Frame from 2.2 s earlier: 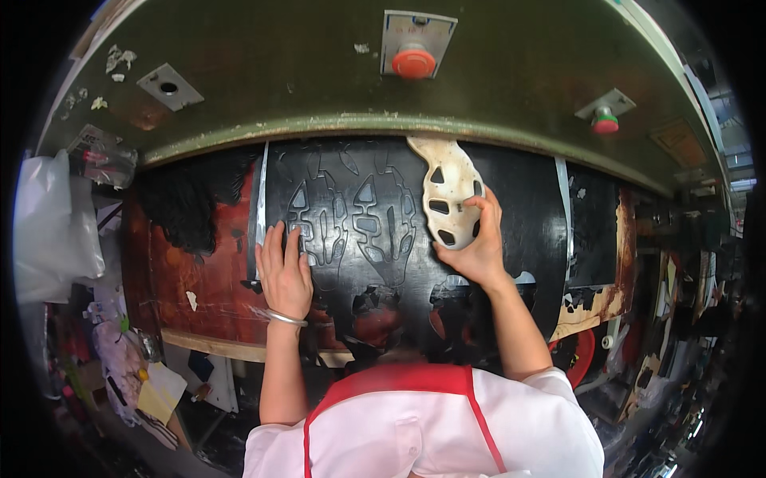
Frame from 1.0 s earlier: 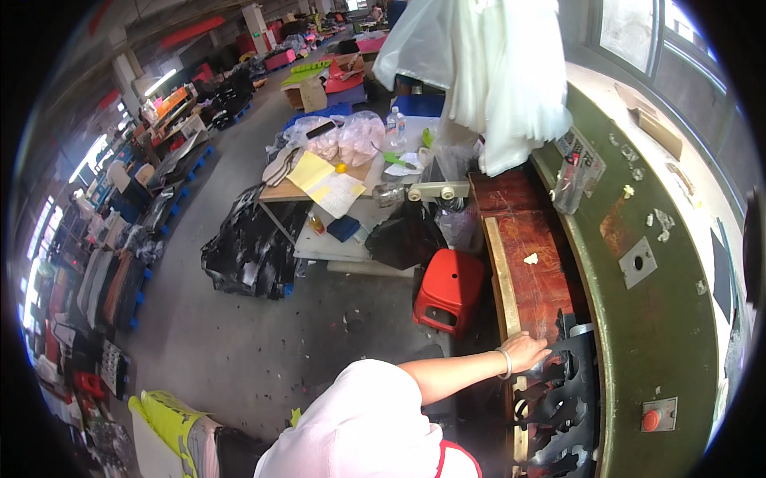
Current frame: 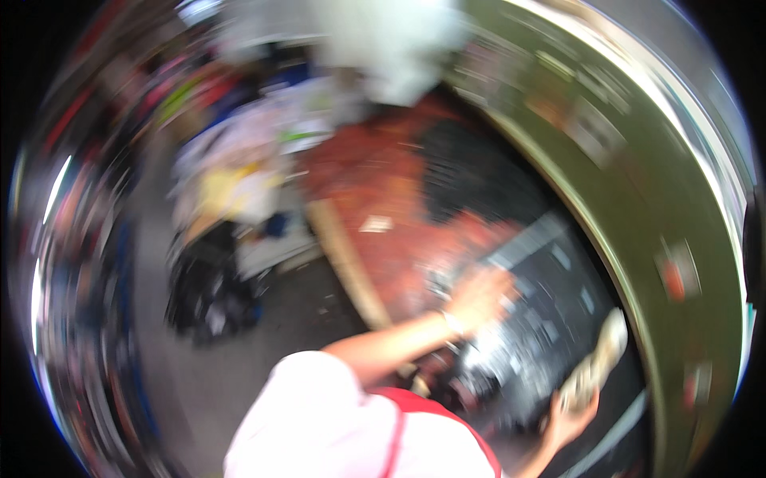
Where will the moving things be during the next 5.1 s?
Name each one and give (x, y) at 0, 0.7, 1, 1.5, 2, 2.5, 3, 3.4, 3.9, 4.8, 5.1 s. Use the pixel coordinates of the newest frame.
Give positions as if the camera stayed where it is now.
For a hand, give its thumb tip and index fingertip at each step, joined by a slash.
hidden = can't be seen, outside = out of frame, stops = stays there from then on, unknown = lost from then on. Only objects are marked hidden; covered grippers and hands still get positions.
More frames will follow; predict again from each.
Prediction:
white shoe-shaped cutting die: (595, 364) (568, 407) (587, 384) (589, 362) (589, 362) (589, 362) (564, 402) outside outside outside outside
large black rubber sheet: (533, 347) (524, 364) (538, 356) (537, 336) (555, 335) (548, 351) (531, 358) (525, 370) (530, 376) stops
worn red sliding cutting board: (491, 311) (534, 374) (543, 360) (531, 336) (537, 333) (524, 340) (496, 351) stops
bunch of black rubber cutouts: hidden hidden hidden hidden hidden hidden hidden (572, 453) (539, 456) (548, 411) (546, 416)
left hand: (499, 310)/(508, 287) (470, 297)/(488, 279) (477, 288)/(492, 272) (490, 267)/(484, 257) (505, 250)/(494, 249) (455, 276)/(456, 281) (465, 307)/(475, 289) (491, 354)/(510, 334) (531, 476)/outside (532, 419)/(530, 418) (542, 421)/(539, 422)
right hand: (564, 393)/(600, 383) (546, 429)/(576, 437) (576, 395)/(614, 406) (683, 376)/(692, 405) (622, 415)/(625, 426) (567, 463)/(568, 469) (543, 431)/(586, 435) outside outside outside outside

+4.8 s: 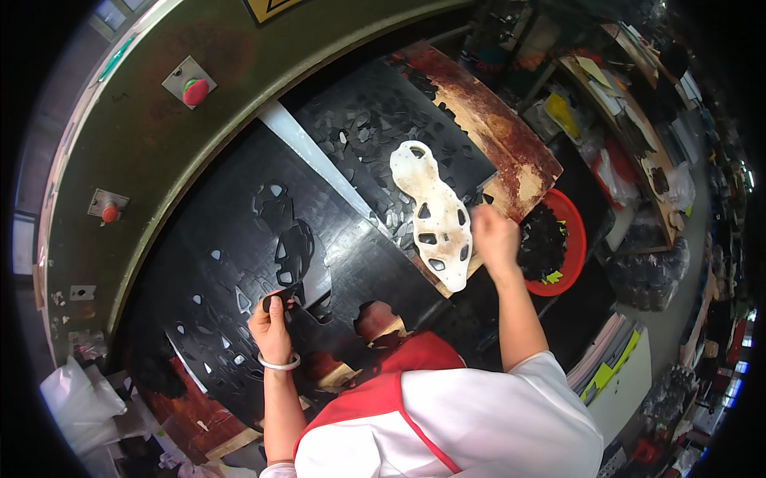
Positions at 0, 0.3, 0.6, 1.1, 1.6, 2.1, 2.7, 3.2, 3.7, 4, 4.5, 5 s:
large black rubber sheet: (257, 269) (257, 269) (257, 269) (257, 269) (257, 269) (262, 292) (267, 298) (258, 303) (250, 311) (244, 319) (251, 304) (235, 325)
bunch of black rubber cutouts: (291, 257) (297, 256) (306, 244) (130, 242) (272, 315) (266, 300) (85, 286) (227, 347) (236, 343) (239, 341) (189, 331) (92, 357)
left hand: (273, 299)/(281, 294) (276, 285)/(286, 281) (277, 270)/(291, 271) (155, 285)/(156, 279) (295, 349)/(286, 330) (243, 323)/(254, 315) unknown
right hand: (477, 216)/(487, 206) (463, 222)/(468, 219) (302, 282)/(322, 286) (311, 313)/(329, 330) (300, 337)/(313, 342) (263, 331)/(276, 331) (283, 335)/(299, 342) (283, 360)/(287, 364) (295, 380)/(290, 374) (240, 381)/(253, 369) (261, 361)/(271, 365) (257, 399)/(264, 388)

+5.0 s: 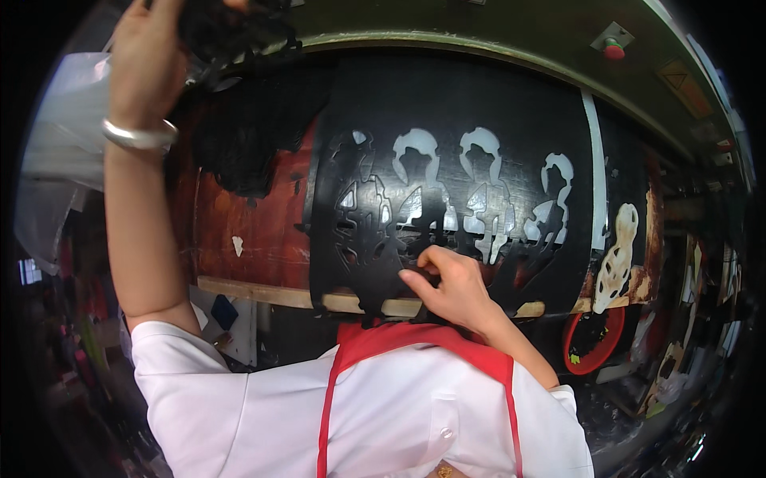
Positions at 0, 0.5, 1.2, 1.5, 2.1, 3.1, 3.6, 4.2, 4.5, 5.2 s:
large black rubber sheet: (455, 191) (441, 187) (447, 182) (459, 185) (459, 178) (448, 175) stops
bunch of black rubber cutouts: (239, 38) (340, 198) (333, 167) (352, 160) (348, 163) (126, 191) (207, 230) (220, 225) stops
black perforated rubber cutout: (361, 213) (361, 213) (361, 213) (361, 213) (361, 213) (361, 213) (360, 207) (358, 205) (350, 186) (360, 160)
left hand: outside (365, 281)/(368, 265) (336, 177)/(358, 174) (378, 188)/(390, 179) (362, 178)/(369, 176) (103, 186)/(108, 183) (289, 242)/(275, 231) (370, 258)/(369, 236) (318, 225)/(318, 210) (343, 150)/(335, 151)
right hand: (409, 276)/(426, 270) (402, 266)/(399, 277) (358, 229)/(387, 215) (386, 203)/(404, 199) (379, 199)/(394, 215) (393, 231)/(405, 222) (399, 245)/(396, 215) (401, 235)/(399, 199) (373, 208)/(366, 191) (387, 148)/(388, 172)

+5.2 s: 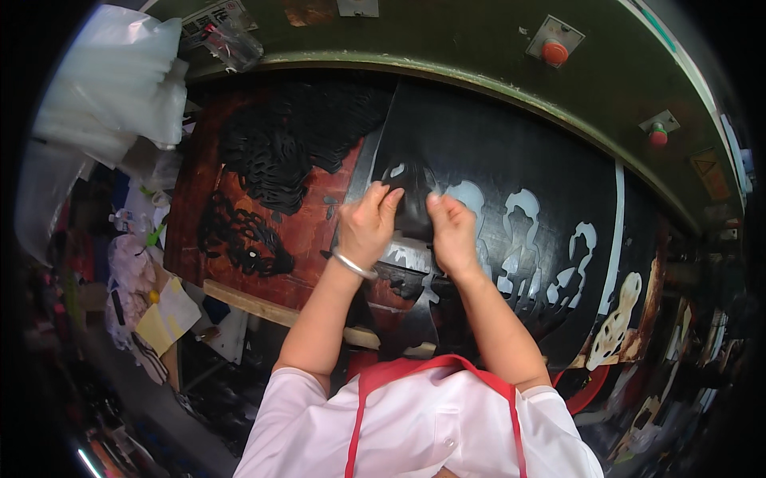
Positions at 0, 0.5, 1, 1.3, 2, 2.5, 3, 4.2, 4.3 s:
black perforated rubber cutout: (410, 206) (392, 214) (388, 234) (405, 248) (387, 235) (410, 243) (406, 245) (421, 254) (421, 254)
left hand: (393, 190)/(383, 187) (323, 211)/(329, 200) (356, 239)/(369, 236) (386, 254)/(403, 253) (344, 225)/(361, 227) (407, 250)/(415, 249) (399, 248)/(409, 253) (422, 263)/(431, 267) (421, 263)/(431, 267)
right hand: (435, 194)/(430, 218) (423, 215)/(436, 237) (409, 246)/(433, 244) (390, 272)/(419, 262) (425, 264)/(433, 267) (407, 258)/(412, 266) (413, 269)/(421, 278) (432, 281)/(425, 286) (432, 281)/(425, 286)

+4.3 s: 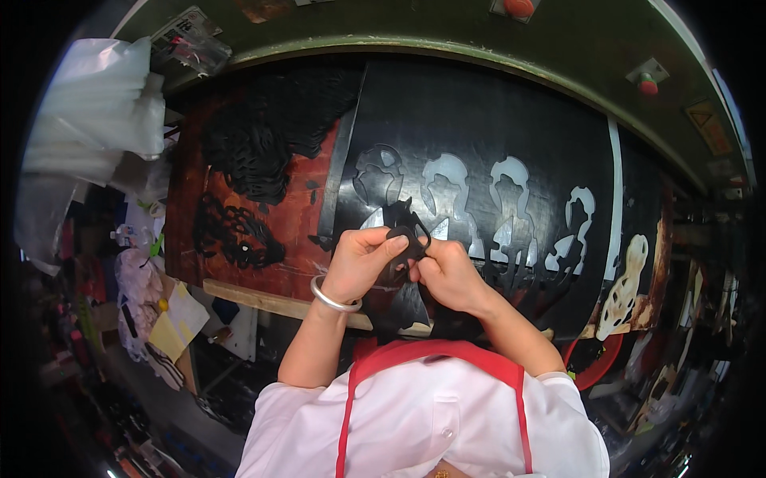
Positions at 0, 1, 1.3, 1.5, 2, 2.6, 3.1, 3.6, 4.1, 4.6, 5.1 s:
white shoe-shaped cutting die: (624, 287) (624, 287) (624, 287) (624, 287) (624, 287) (624, 287) (626, 274) (654, 305) (650, 270) (424, 110) (435, 64)
large black rubber sheet: (479, 203) (460, 192) (464, 188) (463, 187) (477, 195) (511, 215) (463, 173) (471, 177) (497, 198) (484, 184) (483, 153)
worn red sliding cutting board: (443, 209) (443, 209) (443, 209) (443, 209) (443, 209) (443, 209) (443, 209) (443, 209) (443, 209) (443, 209) (450, 172)
black perforated rubber cutout: (405, 229) (119, 220) (112, 235) (192, 230) (227, 239) hidden hidden hidden hidden hidden hidden
left hand: (403, 239)/(415, 242) (74, 227)/(78, 216) (100, 241)/(95, 231) (242, 239)/(234, 227) (342, 270)/(338, 257) (339, 173)/(325, 160) (334, 142)/(314, 131) (348, 147)/(326, 140) (369, 164)/(351, 148) (382, 168)/(365, 149) (349, 113)/(344, 98)
right hand: (417, 257)/(412, 263) (460, 253)/(469, 256) (463, 248)/(470, 252) (475, 248)/(482, 253) (595, 275)/(603, 272) (599, 308)/(601, 310) (580, 289)/(619, 281) (638, 321)/(637, 287) (644, 293)/(639, 259) (414, 176)/(439, 127) (585, 103)/(614, 104)

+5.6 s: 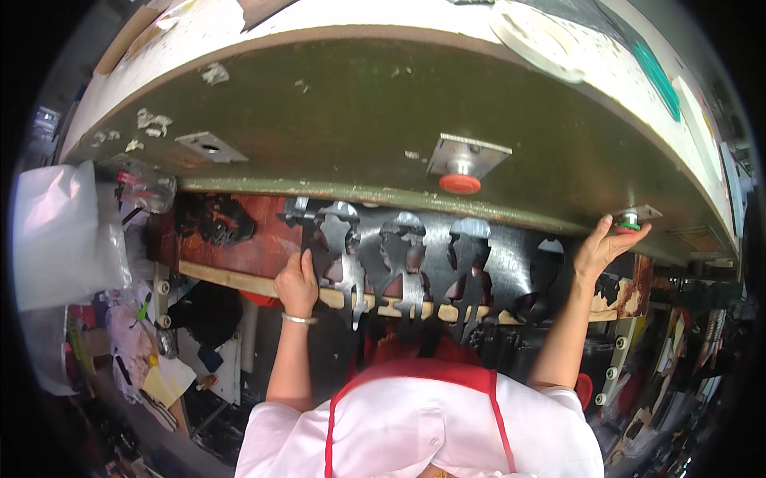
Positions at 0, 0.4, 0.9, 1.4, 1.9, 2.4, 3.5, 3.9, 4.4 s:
white shoe-shaped cutting die: (366, 230) (366, 230) (364, 240) (360, 284) (429, 295) (426, 235) (416, 200) (419, 229) (473, 303)
large black rubber sheet: (437, 261) (439, 265) (436, 302) (436, 302) (428, 305) (434, 296) (435, 257) (433, 289) (427, 307)
worn red sliding cutting board: (413, 263) (409, 255) (393, 333) (393, 333) (393, 333) (395, 324) (425, 271) (410, 320) (395, 339)
left hand: (308, 250)/(304, 263) (308, 272)/(305, 283) (388, 277)/(379, 269) (331, 353)/(333, 342) (321, 326)/(315, 308) (318, 266)/(314, 248) (300, 276)/(299, 284) (304, 332)/(298, 332) (296, 381)/(296, 382)
right hand: (604, 216)/(643, 227) (568, 292)/(569, 294) (459, 277)/(480, 252) (361, 341)/(387, 296) (432, 368)/(457, 306) (398, 285)/(443, 235) (562, 304)/(566, 295) (399, 292)/(439, 239) (462, 376)/(500, 325)

